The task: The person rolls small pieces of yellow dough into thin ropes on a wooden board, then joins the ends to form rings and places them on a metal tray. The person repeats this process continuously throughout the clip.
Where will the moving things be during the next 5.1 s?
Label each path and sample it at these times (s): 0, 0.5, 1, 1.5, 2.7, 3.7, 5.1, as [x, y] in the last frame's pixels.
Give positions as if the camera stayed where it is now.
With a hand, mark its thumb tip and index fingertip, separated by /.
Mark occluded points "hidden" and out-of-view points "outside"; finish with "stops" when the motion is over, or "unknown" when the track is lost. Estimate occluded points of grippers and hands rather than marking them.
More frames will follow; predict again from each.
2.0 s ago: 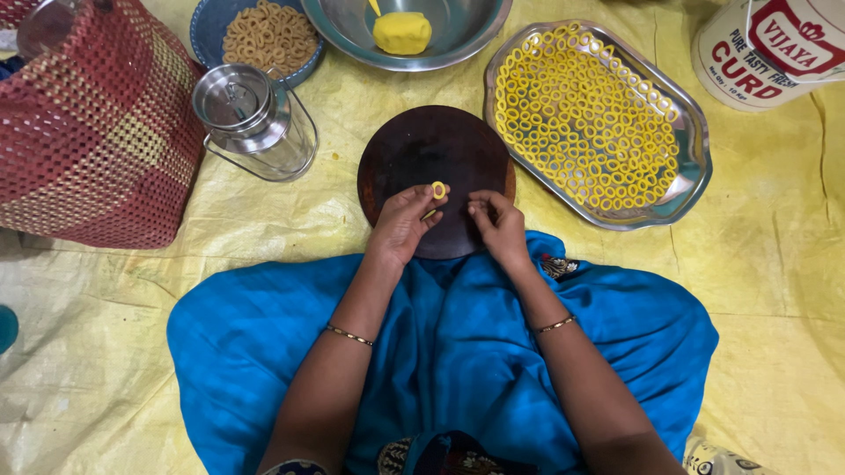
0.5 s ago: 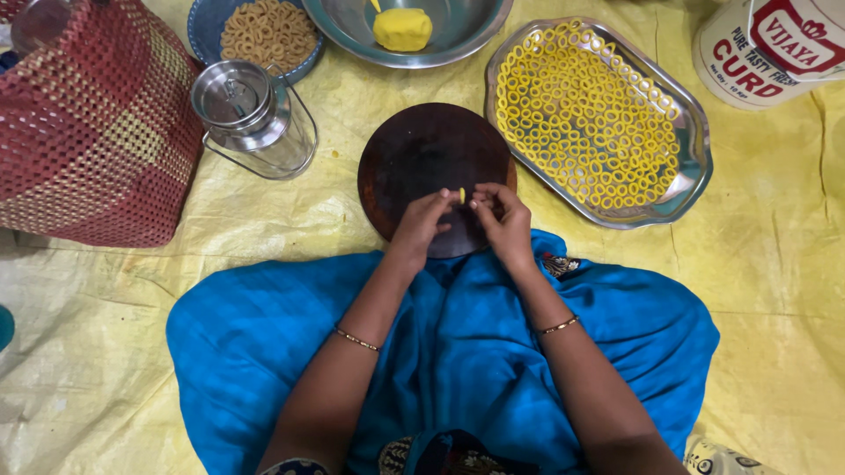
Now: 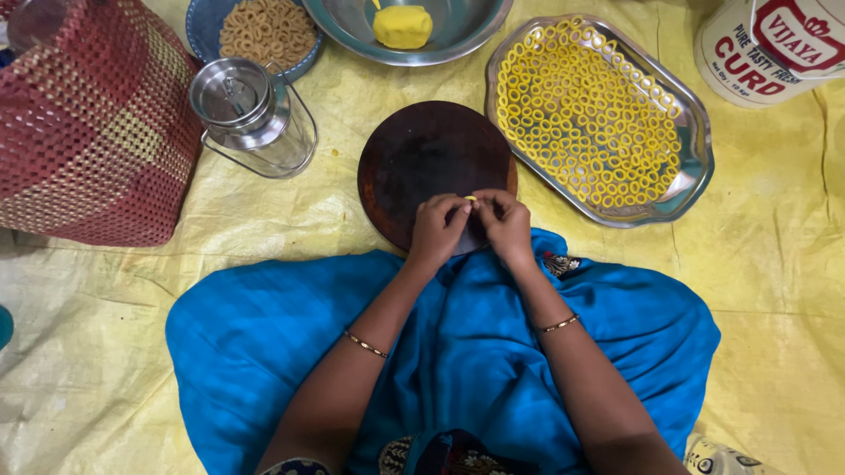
small yellow dough ring: [470, 199] [591, 174] [592, 204] hidden hidden hidden hidden
yellow dough rope piece: hidden hidden hidden [426, 215] hidden [420, 165] [421, 170]
left hand: [467, 206]/[466, 201] [444, 198]/[444, 193] [438, 195]/[439, 190] [407, 195]/[417, 184] [429, 176]/[430, 171] [412, 162]/[427, 157] [425, 168]/[420, 150]
right hand: [477, 203]/[476, 195] [592, 180]/[597, 172] [591, 206]/[595, 199] [594, 206]/[593, 197] [453, 52]/[449, 44] [417, 27]/[417, 22] [481, 212]/[488, 192]

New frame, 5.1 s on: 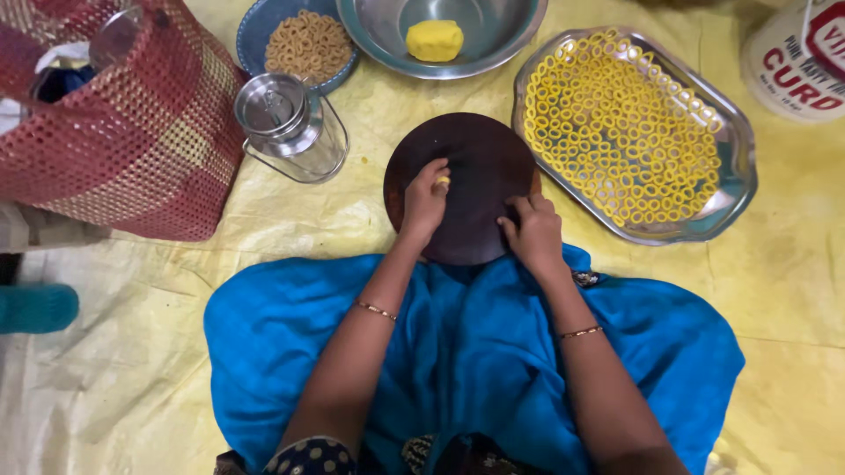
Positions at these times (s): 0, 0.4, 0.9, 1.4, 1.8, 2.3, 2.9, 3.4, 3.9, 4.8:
yellow dough rope piece: [444, 181] [471, 190] hidden hidden hidden [465, 201] [465, 201] [465, 201] [465, 201] [456, 195]
left hand: [447, 179]/[444, 161] [487, 191]/[474, 169] [517, 192]/[508, 144] [512, 204]/[494, 155] [521, 181]/[511, 132] [450, 238]/[443, 230] [471, 283]/[459, 272] [479, 291]/[467, 285] [469, 292]/[461, 288] [403, 192]/[392, 188]
right hand: [500, 223]/[508, 204] [510, 214]/[520, 196] [533, 200]/[536, 178] [535, 199]/[539, 175] [529, 197]/[538, 174] [523, 228]/[515, 227] [494, 303]/[494, 295] [477, 294]/[502, 294] [481, 296]/[495, 297] [442, 195]/[468, 159]

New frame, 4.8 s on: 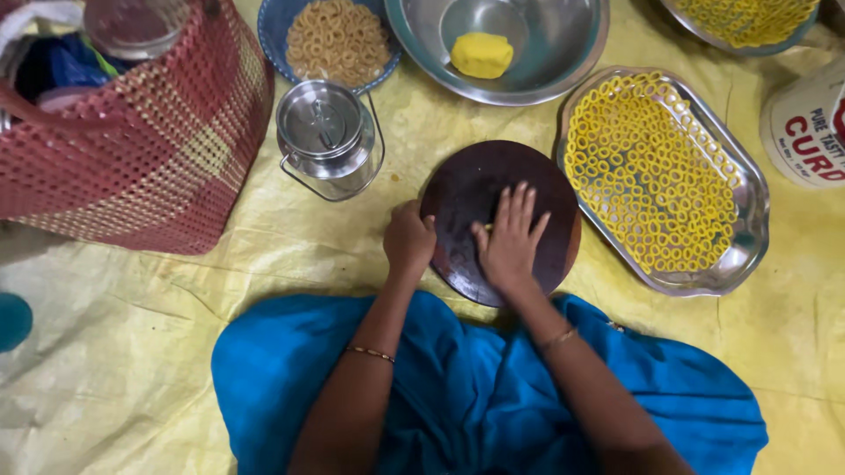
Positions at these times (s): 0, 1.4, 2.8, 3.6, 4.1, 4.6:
yellow dough rope piece: [491, 227] [494, 203] [505, 252] [507, 260] [504, 205] [497, 258]
left hand: [433, 216]/[420, 209] [434, 217]/[422, 203] [440, 196]/[425, 207] [440, 188]/[426, 205] [436, 191]/[428, 209] [432, 191]/[426, 208]
right hand: [476, 225]/[510, 192] [474, 198]/[505, 155] [469, 256]/[502, 215] [434, 282]/[450, 229] [449, 171]/[463, 127] [420, 288]/[427, 235]

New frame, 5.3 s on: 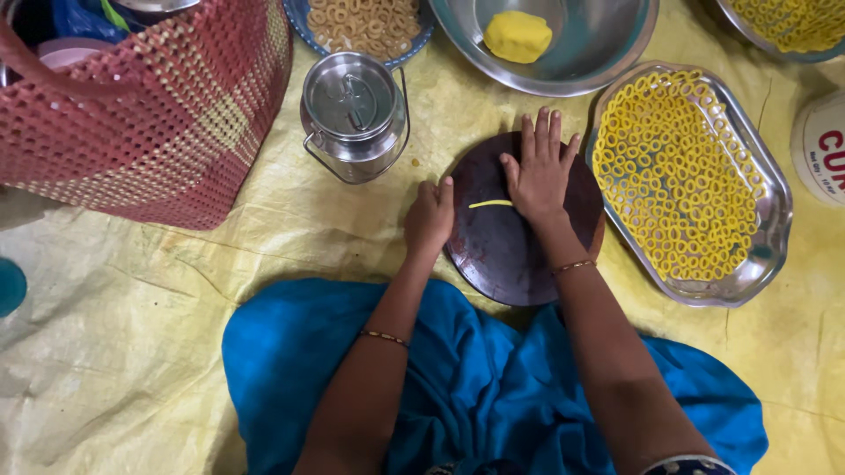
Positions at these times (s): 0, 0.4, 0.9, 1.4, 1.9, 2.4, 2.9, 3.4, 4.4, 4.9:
yellow dough rope piece: [510, 203] [511, 248] [508, 239] [511, 218] [508, 258] [517, 223] [511, 256] [519, 210] [489, 200] [505, 203]
round dark wooden board: [523, 218] [523, 218] [523, 218] [523, 218] [523, 218] [523, 218] [523, 218] [523, 218] [498, 210] [503, 208]
left hand: [449, 179]/[438, 193] [448, 181]/[437, 195] [446, 183]/[437, 196] [445, 182]/[435, 196] [441, 180]/[433, 189] [439, 176]/[436, 188] [436, 175]/[433, 188] [435, 173]/[432, 188] [427, 227]/[425, 208] [569, 206]/[536, 150]
right hand: [503, 155]/[529, 116] [472, 243]/[494, 198] [516, 218]/[542, 179] [524, 183]/[548, 146] [477, 263]/[500, 218] [471, 177]/[494, 137] [448, 261]/[469, 213] [472, 160]/[495, 120] [568, 249]/[598, 217] [605, 229]/[634, 222]

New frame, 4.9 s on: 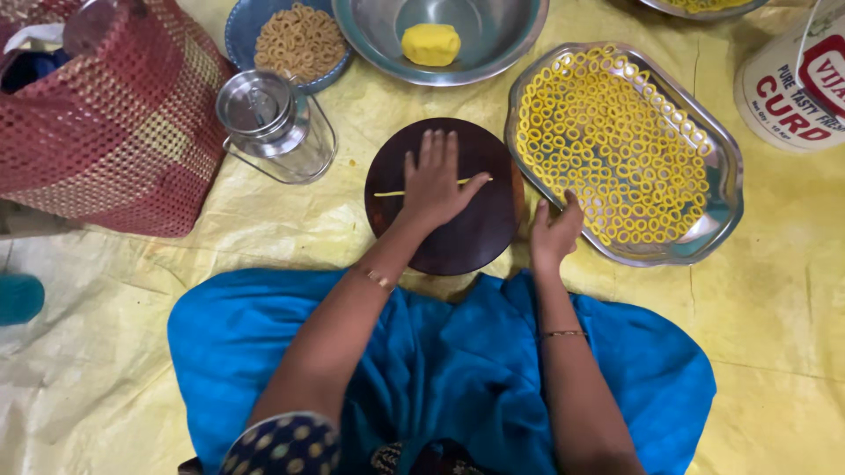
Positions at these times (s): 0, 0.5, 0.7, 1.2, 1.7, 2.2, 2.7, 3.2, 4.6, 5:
yellow dough rope piece: [433, 187] [440, 205] [445, 218] [440, 186] [445, 191] [451, 192] [451, 205] [446, 185] [449, 206] [449, 188]
left hand: [484, 178]/[447, 135] [517, 203]/[490, 154] [525, 243]/[503, 188] [523, 142]/[500, 99] [500, 189]/[497, 181] [494, 149]/[475, 116] [507, 213]/[496, 162] [510, 153]/[490, 109] [490, 216]/[477, 168] [500, 161]/[474, 117]
right hand: [544, 201]/[573, 190] [588, 186]/[595, 176] [586, 182]/[592, 174] [582, 182]/[589, 175] [569, 180]/[572, 174] [565, 181]/[555, 177] [566, 182]/[553, 181] [571, 183]/[565, 175] [593, 186]/[590, 175] [588, 188]/[585, 178]

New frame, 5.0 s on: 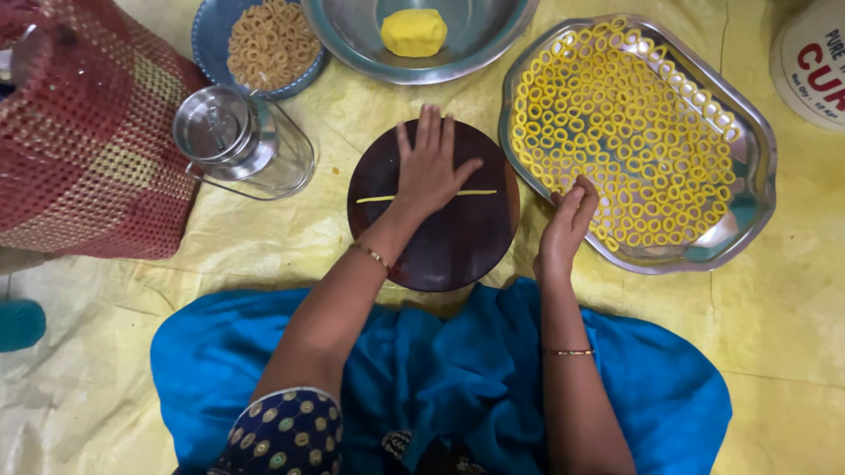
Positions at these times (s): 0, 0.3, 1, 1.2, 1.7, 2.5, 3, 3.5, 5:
yellow dough rope piece: [426, 195] [424, 198] [426, 202] [426, 208] [425, 201] [426, 201] [426, 223] [430, 211] [431, 223]
left hand: [480, 164]/[448, 115] [514, 164]/[486, 114] [521, 157]/[499, 107] [526, 192]/[507, 141] [522, 163]/[496, 114] [510, 177]/[488, 125] [528, 244]/[520, 181] [485, 202]/[471, 148] [512, 262]/[502, 198]
right hand: [580, 191]/[580, 176] [577, 191]/[575, 177] [575, 194]/[572, 180] [574, 196]/[570, 181] [577, 194]/[575, 180] [573, 193]/[571, 180] [576, 192]/[573, 179] [566, 191]/[563, 181] [567, 191]/[562, 180]

